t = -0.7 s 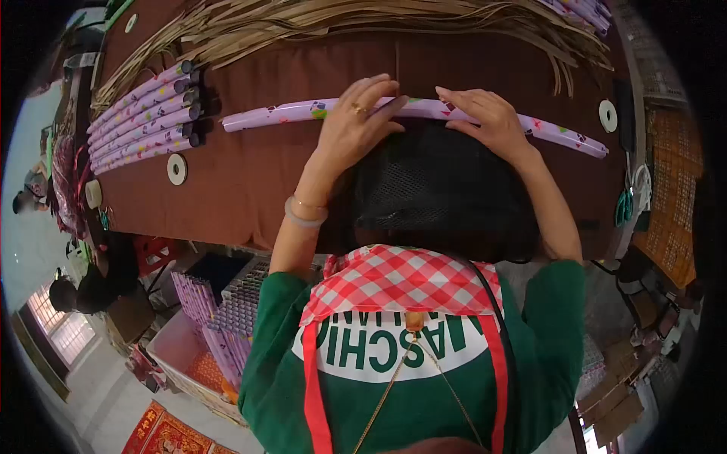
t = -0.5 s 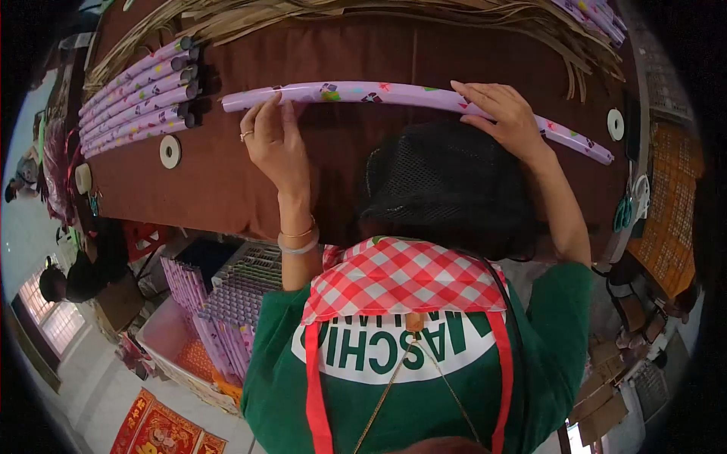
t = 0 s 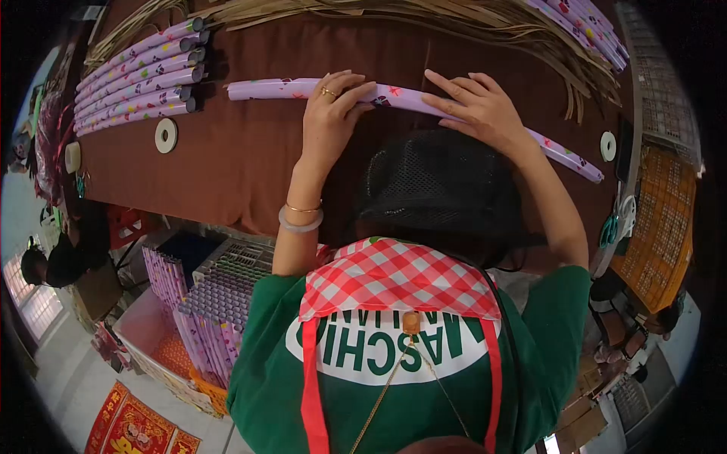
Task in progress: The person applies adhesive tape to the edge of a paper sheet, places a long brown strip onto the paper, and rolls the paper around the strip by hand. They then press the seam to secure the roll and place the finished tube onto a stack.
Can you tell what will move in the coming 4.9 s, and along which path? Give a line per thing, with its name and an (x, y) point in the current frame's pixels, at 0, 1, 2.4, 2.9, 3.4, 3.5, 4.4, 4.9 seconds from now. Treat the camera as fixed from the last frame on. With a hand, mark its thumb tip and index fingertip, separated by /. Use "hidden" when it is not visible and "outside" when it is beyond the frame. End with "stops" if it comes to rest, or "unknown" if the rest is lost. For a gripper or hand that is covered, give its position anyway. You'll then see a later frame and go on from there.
purple patterned paper tube: (418, 101) (407, 99) (396, 96) (396, 97) (390, 94) (382, 94) (362, 90) (364, 92)
left hand: (368, 105)/(370, 85) (368, 103)/(369, 85) (374, 121)/(353, 78) (310, 75)/(231, 80) (318, 74)/(236, 77) (317, 73)/(236, 77) (290, 79)/(207, 91) (222, 91)/(218, 101)
right hand: (448, 121)/(422, 96) (428, 123)/(393, 93) (420, 118)/(396, 74) (419, 118)/(395, 74) (408, 119)/(376, 112) (393, 119)/(359, 106) (355, 104)/(323, 79) (359, 104)/(326, 77)

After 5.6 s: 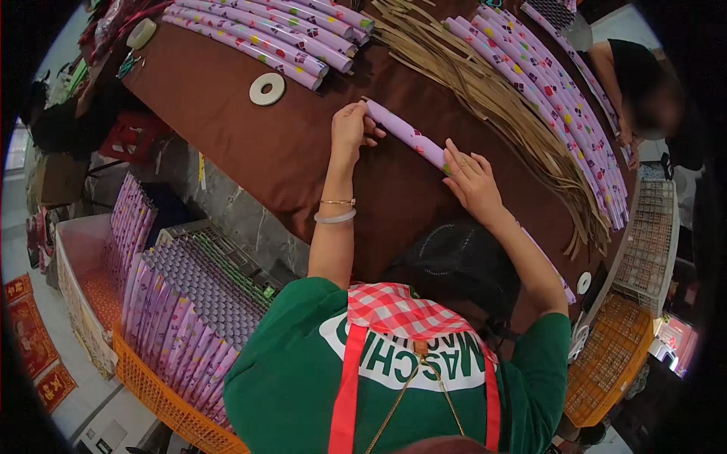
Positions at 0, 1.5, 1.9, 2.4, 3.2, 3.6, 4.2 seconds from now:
purple patterned paper tube: (461, 174) (465, 179) (468, 181) (485, 195) (498, 208) (508, 216) (521, 235)
left hand: (363, 101)/(373, 113) (376, 100)/(377, 111) (375, 99)/(376, 110) (362, 96)/(362, 103) (443, 166)/(445, 143) (464, 178)/(482, 160) (463, 185)/(481, 174)
right hand: (449, 181)/(446, 152) (450, 180)/(443, 155) (452, 186)/(450, 167) (526, 252)/(542, 230) unknown

